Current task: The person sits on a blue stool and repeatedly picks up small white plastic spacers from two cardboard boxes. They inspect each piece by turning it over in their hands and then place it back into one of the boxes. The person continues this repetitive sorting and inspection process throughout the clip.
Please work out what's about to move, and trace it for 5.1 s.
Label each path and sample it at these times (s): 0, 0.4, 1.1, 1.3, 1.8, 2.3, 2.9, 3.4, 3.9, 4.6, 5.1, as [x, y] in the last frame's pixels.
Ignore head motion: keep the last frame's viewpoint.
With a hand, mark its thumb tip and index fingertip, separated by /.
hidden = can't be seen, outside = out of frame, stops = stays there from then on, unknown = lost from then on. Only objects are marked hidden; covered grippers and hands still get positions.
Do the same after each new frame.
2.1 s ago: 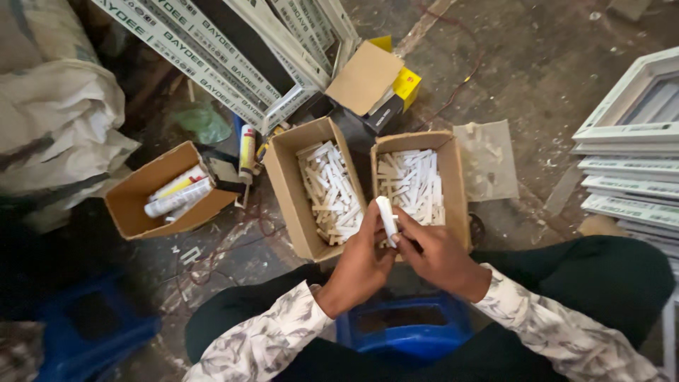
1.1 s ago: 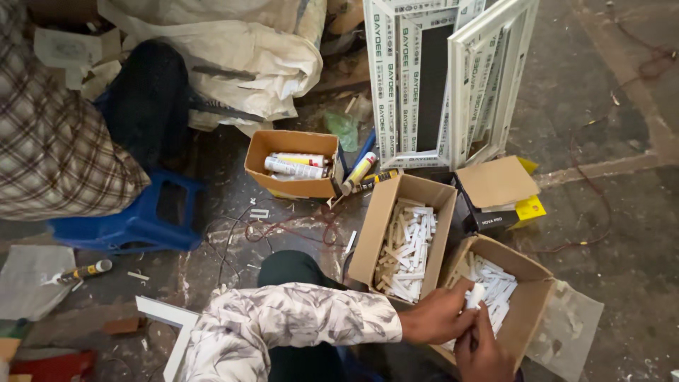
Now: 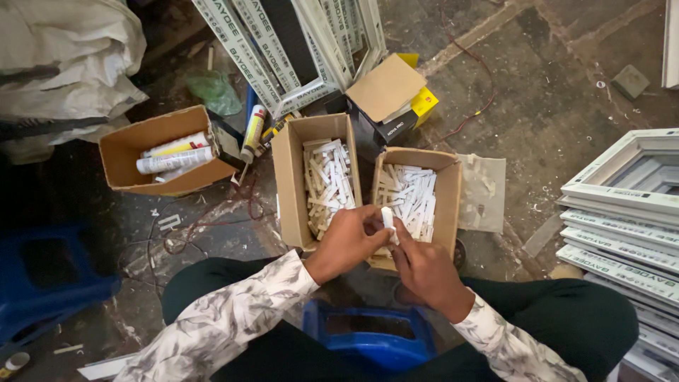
white plastic spacer: [389, 223] [384, 235] [389, 223] [392, 220] [387, 217] [397, 226] [399, 240] [407, 239] [414, 207] [416, 214] [416, 206]
left hand: [393, 229]/[384, 223] [388, 216]/[380, 220] [371, 200]/[381, 205] [371, 198]/[383, 199] [369, 197]/[375, 204] [381, 232]/[388, 216] [380, 246]/[387, 234] [385, 244]/[392, 229] [403, 217]/[404, 198] [401, 227]/[398, 209] [399, 215]/[399, 198]
right hand: [392, 250]/[395, 216] [389, 258]/[388, 222] [402, 245]/[392, 232] [405, 241]/[393, 230] [397, 241]/[395, 222] [411, 242]/[410, 233] [403, 248]/[407, 235] [406, 246]/[407, 235] [427, 220]/[426, 202] [427, 225]/[429, 207] [432, 218]/[434, 199]

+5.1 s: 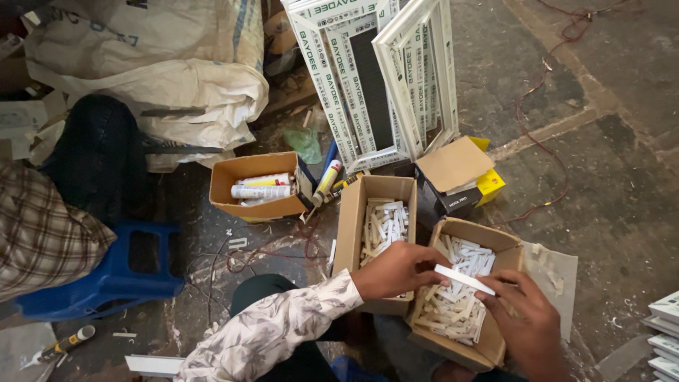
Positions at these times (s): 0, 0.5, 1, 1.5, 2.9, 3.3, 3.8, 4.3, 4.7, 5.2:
wide white plastic spacer: hidden hidden hidden hidden hidden [503, 289] [470, 286] [507, 283] [475, 282] [470, 286]
narrow white plastic spacer: hidden hidden hidden hidden [481, 287] [500, 307] [461, 309] [459, 298] [461, 286] [461, 287]
left hand: [444, 284]/[447, 268] [440, 290]/[443, 276] [375, 231]/[370, 210] [372, 294]/[376, 284] [406, 272]/[404, 271] [421, 289]/[424, 278] [452, 284]/[455, 283] [449, 294]/[448, 285] [460, 289]/[463, 275] [455, 283]/[463, 278]
right hand: [479, 297]/[484, 277] [478, 302]/[480, 283] [489, 309]/[495, 281] [482, 288]/[484, 284] [486, 297]/[490, 289] [507, 300]/[502, 297] [469, 299]/[461, 290] [505, 295]/[499, 281] [462, 306]/[467, 294] [461, 307]/[470, 297]

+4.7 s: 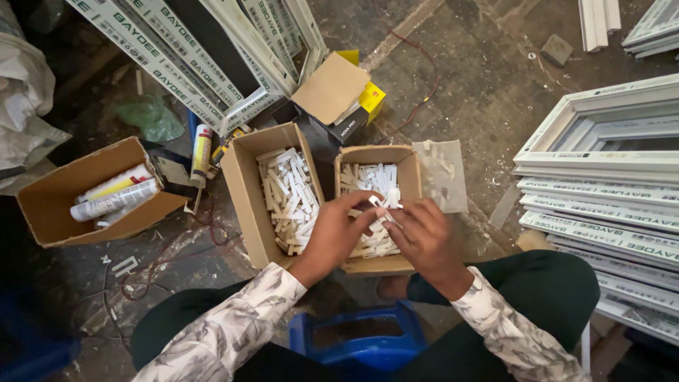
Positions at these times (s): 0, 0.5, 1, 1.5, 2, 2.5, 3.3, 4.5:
wide white plastic spacer: [393, 201] [390, 204] [390, 205] [392, 210] [380, 217] [380, 214] [406, 216] [406, 225]
narrow white plastic spacer: [382, 209] [382, 209] [377, 211] [387, 231] [382, 231] [366, 201] [364, 202] [372, 205]
left hand: [382, 213]/[381, 197] [376, 209]/[382, 200] [367, 206]/[358, 201] [382, 221]/[377, 208] [377, 217]/[372, 215] [364, 202]/[366, 202] [367, 203]/[370, 201] [376, 212]/[375, 201]
right hand: [389, 227]/[390, 215] [389, 227]/[393, 214] [394, 224]/[390, 217] [402, 221]/[384, 219] [389, 227]/[378, 226] [389, 225]/[379, 227] [402, 230]/[423, 194] [401, 236]/[421, 216]

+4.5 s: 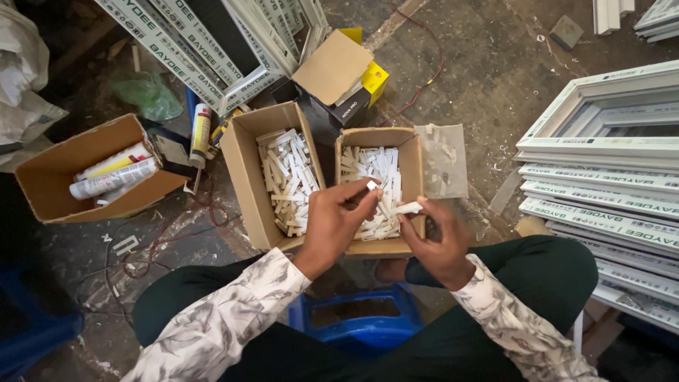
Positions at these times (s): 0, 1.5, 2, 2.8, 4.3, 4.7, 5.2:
wide white plastic spacer: [407, 208] [388, 212] [380, 209] [385, 214] [371, 204] [354, 206] [356, 202]
narrow white plastic spacer: [373, 187] [385, 211] [379, 208] [384, 214] [371, 204] [354, 206] [356, 202]
left hand: [377, 194]/[376, 183] [388, 221]/[387, 201] [384, 215]/[382, 200] [381, 215]/[377, 207] [357, 188]/[363, 182] [343, 190]/[349, 183] [346, 189]/[355, 188]
right hand: [402, 218]/[422, 198] [391, 222]/[396, 212] [383, 227]/[389, 206] [390, 223]/[396, 214] [386, 231]/[377, 212] [370, 228]/[363, 207] [374, 223]/[365, 204]

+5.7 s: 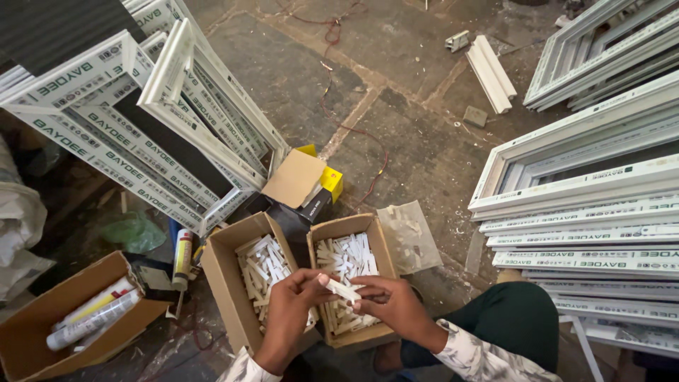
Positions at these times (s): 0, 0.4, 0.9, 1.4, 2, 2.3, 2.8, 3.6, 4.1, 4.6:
wide white plastic spacer: [342, 290] [348, 290] [349, 286] [349, 279] [363, 274] [363, 269] [359, 273] [365, 278] [365, 281] [363, 284]
narrow white plastic spacer: [342, 290] [348, 290] [349, 286] [349, 279] [363, 274] [363, 269] [359, 273] [365, 278] [365, 281] [363, 284]
left hand: [323, 275]/[332, 277] [328, 278]/[337, 280] [330, 275]/[338, 278] [325, 268]/[333, 268] [336, 266]/[343, 266] [342, 261]/[347, 261] [346, 267]/[351, 254] [343, 279]/[354, 266] [345, 283]/[356, 273] [343, 282]/[353, 275]
right hand: [358, 304]/[352, 288] [363, 301]/[358, 293] [364, 296]/[359, 289] [366, 294]/[364, 282] [381, 290]/[381, 277] [380, 286]/[384, 272] [373, 293]/[377, 286] [384, 298]/[389, 290] [385, 301]/[389, 294] [382, 306]/[386, 297]

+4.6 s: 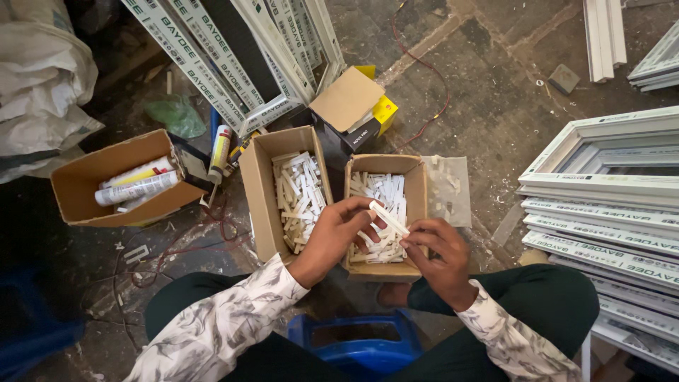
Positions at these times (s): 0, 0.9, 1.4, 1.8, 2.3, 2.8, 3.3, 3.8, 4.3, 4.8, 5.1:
wide white plastic spacer: [389, 219] [403, 210] [415, 172] [418, 172] [412, 203] hidden hidden hidden hidden hidden hidden
narrow white plastic spacer: [389, 219] [403, 210] [415, 172] [418, 172] [412, 203] hidden hidden hidden hidden hidden hidden
left hand: [370, 212]/[381, 209] [385, 199]/[394, 197] [406, 163]/[414, 167] [408, 164]/[413, 168] [401, 192]/[400, 194] [318, 162]/[293, 155] [334, 230]/[328, 225] [325, 274]/[319, 265] [326, 273]/[321, 265] [322, 270]/[318, 262] [330, 273]/[327, 261]
right hand: [401, 243]/[408, 236] [419, 235]/[420, 231] unknown

